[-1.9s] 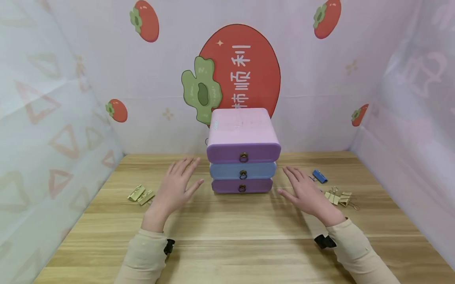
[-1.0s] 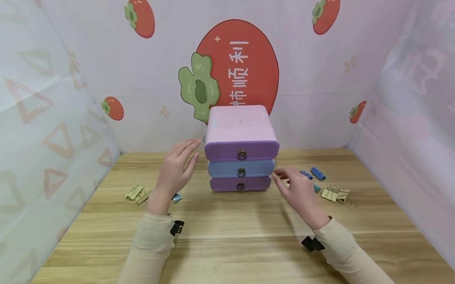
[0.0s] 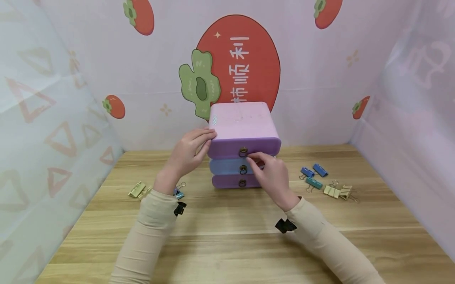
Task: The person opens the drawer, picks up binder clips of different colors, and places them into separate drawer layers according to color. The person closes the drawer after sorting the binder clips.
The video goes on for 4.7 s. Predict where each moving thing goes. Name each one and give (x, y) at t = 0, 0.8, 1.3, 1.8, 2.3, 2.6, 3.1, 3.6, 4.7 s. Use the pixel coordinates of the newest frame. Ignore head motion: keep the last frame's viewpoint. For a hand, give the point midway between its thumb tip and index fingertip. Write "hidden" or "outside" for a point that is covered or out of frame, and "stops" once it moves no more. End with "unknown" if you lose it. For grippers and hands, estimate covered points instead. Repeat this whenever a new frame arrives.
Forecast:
purple drawer with ring pull: (244, 148) (244, 148) (243, 149) (244, 152) (245, 156) (245, 159) (246, 161) stops

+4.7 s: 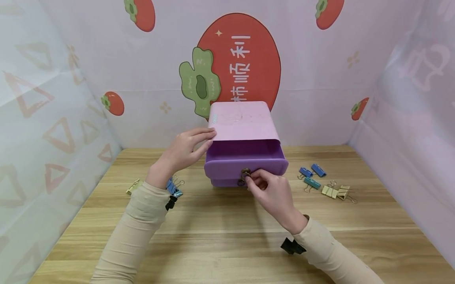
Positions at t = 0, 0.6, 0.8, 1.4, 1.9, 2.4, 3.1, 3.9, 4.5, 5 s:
right hand: (244, 181) (248, 182) (253, 182) (282, 180) (303, 171) (310, 166) (310, 164) (310, 168) (316, 176) (306, 181)

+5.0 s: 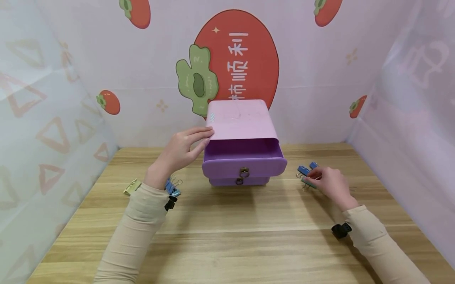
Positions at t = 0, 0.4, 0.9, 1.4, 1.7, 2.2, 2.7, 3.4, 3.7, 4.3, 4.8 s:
teal binder clip: (309, 182) (308, 181) (309, 179) (308, 176) (308, 171) (306, 161) (302, 152) (292, 143) (280, 143) (265, 146) (258, 152)
right hand: (305, 180) (304, 179) (308, 174) (308, 169) (308, 162) (310, 152) (307, 142) (297, 132) (284, 133) (266, 136) (257, 142)

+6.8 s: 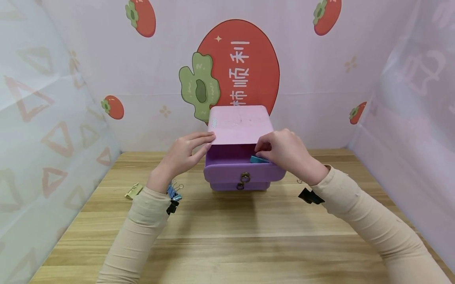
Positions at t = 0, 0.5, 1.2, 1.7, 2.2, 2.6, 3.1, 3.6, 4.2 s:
right hand: (254, 154) (254, 157) (260, 152) (270, 147) (269, 137) (267, 140) stops

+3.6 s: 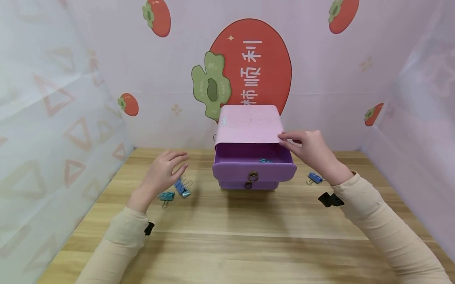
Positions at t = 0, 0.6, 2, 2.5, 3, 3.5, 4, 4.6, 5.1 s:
teal binder clip: (166, 196) (166, 196) (166, 197) (165, 193) (171, 174) (180, 163) (192, 152) (211, 149) (221, 149)
left hand: (184, 162) (172, 188) (161, 198) (161, 187) (167, 168) (175, 156) (185, 143) (205, 140) (215, 141)

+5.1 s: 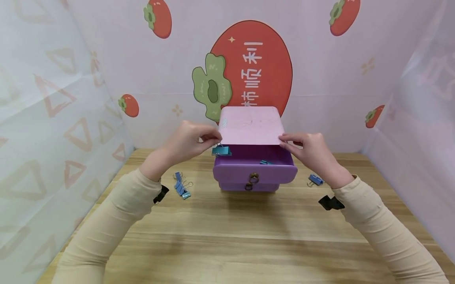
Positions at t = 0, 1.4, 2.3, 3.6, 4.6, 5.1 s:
teal binder clip: (221, 151) (226, 161) stops
left hand: (215, 142) (225, 155) (227, 157) (191, 173) (181, 192) (181, 195)

